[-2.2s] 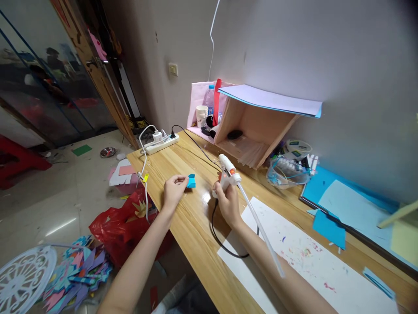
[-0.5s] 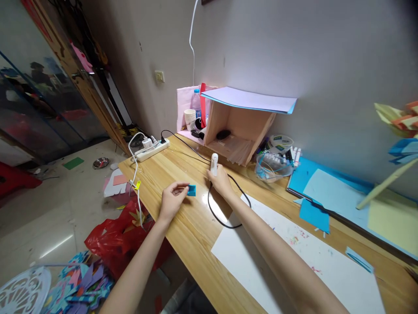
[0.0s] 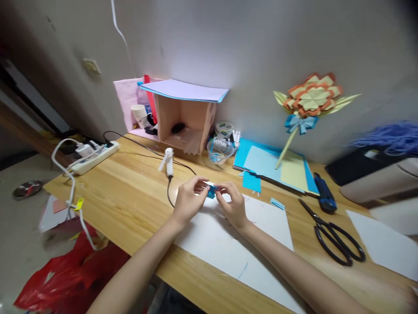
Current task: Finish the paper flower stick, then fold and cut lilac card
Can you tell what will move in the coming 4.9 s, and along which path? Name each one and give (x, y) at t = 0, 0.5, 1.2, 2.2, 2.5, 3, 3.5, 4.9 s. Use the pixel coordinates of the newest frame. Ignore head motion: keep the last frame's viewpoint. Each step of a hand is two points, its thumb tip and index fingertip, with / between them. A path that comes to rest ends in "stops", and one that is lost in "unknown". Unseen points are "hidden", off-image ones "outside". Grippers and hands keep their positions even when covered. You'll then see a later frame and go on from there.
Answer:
small folded blue paper piece: (211, 191) (224, 189) (222, 190) (224, 188) (228, 184) (225, 181) (224, 186) (223, 186)
left hand: (210, 188)/(210, 181) (224, 185)/(220, 178) (222, 184)/(217, 179) (223, 187)/(217, 184) (224, 182)/(219, 177) (225, 185)/(225, 188) (222, 185)/(222, 183) (224, 184)/(222, 186)
right hand: (217, 192)/(214, 187) (229, 188)/(224, 186) (229, 191)/(220, 188) (227, 186)/(226, 186) (233, 186)/(232, 185) (230, 189)/(230, 183) (224, 186)/(225, 186) (225, 186)/(225, 186)

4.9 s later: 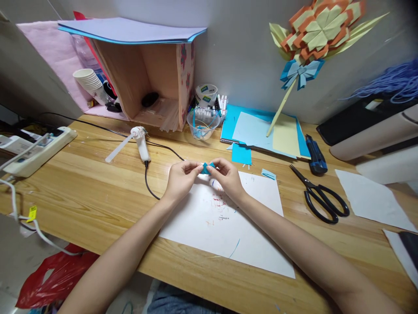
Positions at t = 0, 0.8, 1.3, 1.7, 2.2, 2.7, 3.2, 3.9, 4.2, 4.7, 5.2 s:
left hand: (207, 166)/(205, 167) (206, 167)/(204, 169) (205, 167)/(203, 164) (202, 157)/(208, 170) (206, 165)/(205, 168) (207, 166)/(207, 168) (207, 168)/(206, 168) (206, 170)/(205, 169) (206, 168)/(205, 167) (205, 168)/(202, 165) (205, 165)/(202, 159)

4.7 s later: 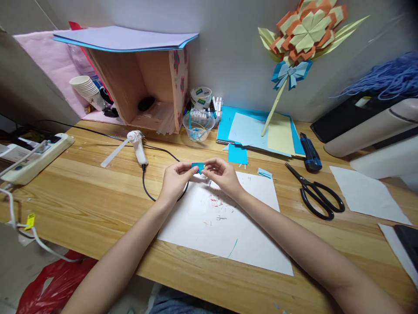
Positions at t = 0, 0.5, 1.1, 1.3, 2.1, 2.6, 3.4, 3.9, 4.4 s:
left hand: (201, 169)/(198, 167) (201, 166)/(199, 161) (199, 164)/(199, 165) (198, 163)/(202, 172) (202, 169)/(201, 178) (204, 171)/(202, 179) (203, 172)/(201, 181) (203, 175)/(200, 184) (198, 161)/(202, 171)
right hand: (203, 172)/(204, 167) (210, 171)/(205, 171) (208, 168)/(208, 168) (207, 174)/(204, 175) (203, 175)/(199, 175) (202, 176)/(201, 176) (201, 177)/(204, 175) (203, 178)/(208, 169) (210, 169)/(209, 171)

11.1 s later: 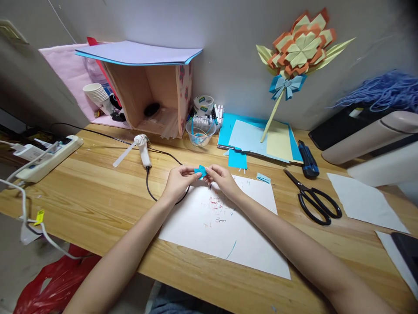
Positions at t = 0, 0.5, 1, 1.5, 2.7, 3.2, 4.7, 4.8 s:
white hot glue gun: (142, 147) (142, 147) (142, 147) (142, 147) (141, 152) (155, 159) (145, 181) (145, 181)
small folded blue paper piece: (201, 172) (199, 175) (200, 172) (200, 174) (106, 181) (112, 180) (117, 182) (117, 182)
left hand: (204, 175)/(200, 171) (203, 177)/(196, 168) (204, 177)/(195, 165) (201, 173)/(201, 177) (104, 185)/(107, 184) (110, 186)/(115, 185) (113, 187)/(118, 186) (113, 187)/(118, 187)
right hand: (206, 169)/(207, 177) (203, 174)/(205, 175) (205, 173)/(207, 173) (211, 175)/(204, 177) (137, 159)/(136, 156) (155, 175)/(154, 173) (150, 193)/(155, 197) (150, 193)/(154, 196)

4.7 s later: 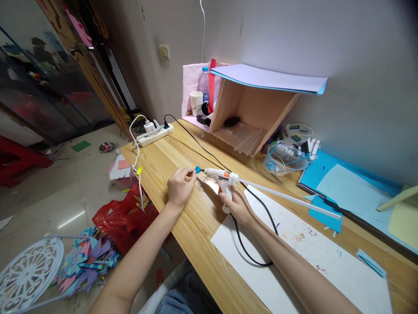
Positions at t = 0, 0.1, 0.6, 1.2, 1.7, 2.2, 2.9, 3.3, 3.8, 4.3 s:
white hot glue gun: (223, 181) (223, 181) (222, 181) (223, 180) (227, 174) (227, 164) (226, 152) stops
small folded blue paper piece: (198, 169) (197, 169) (198, 169) (199, 170) (199, 169) (208, 172) (290, 193) (287, 198) stops
left hand: (195, 172)/(196, 173) (194, 172)/(196, 173) (194, 172)/(196, 173) (195, 173)/(196, 174) (195, 173)/(197, 174) (203, 179)/(203, 178) (293, 194)/(283, 193) (290, 197)/(280, 196) stops
right hand: (221, 192)/(222, 198) (221, 193)/(222, 197) (220, 194)/(215, 192) (221, 192)/(220, 195) (223, 186)/(220, 186) unknown

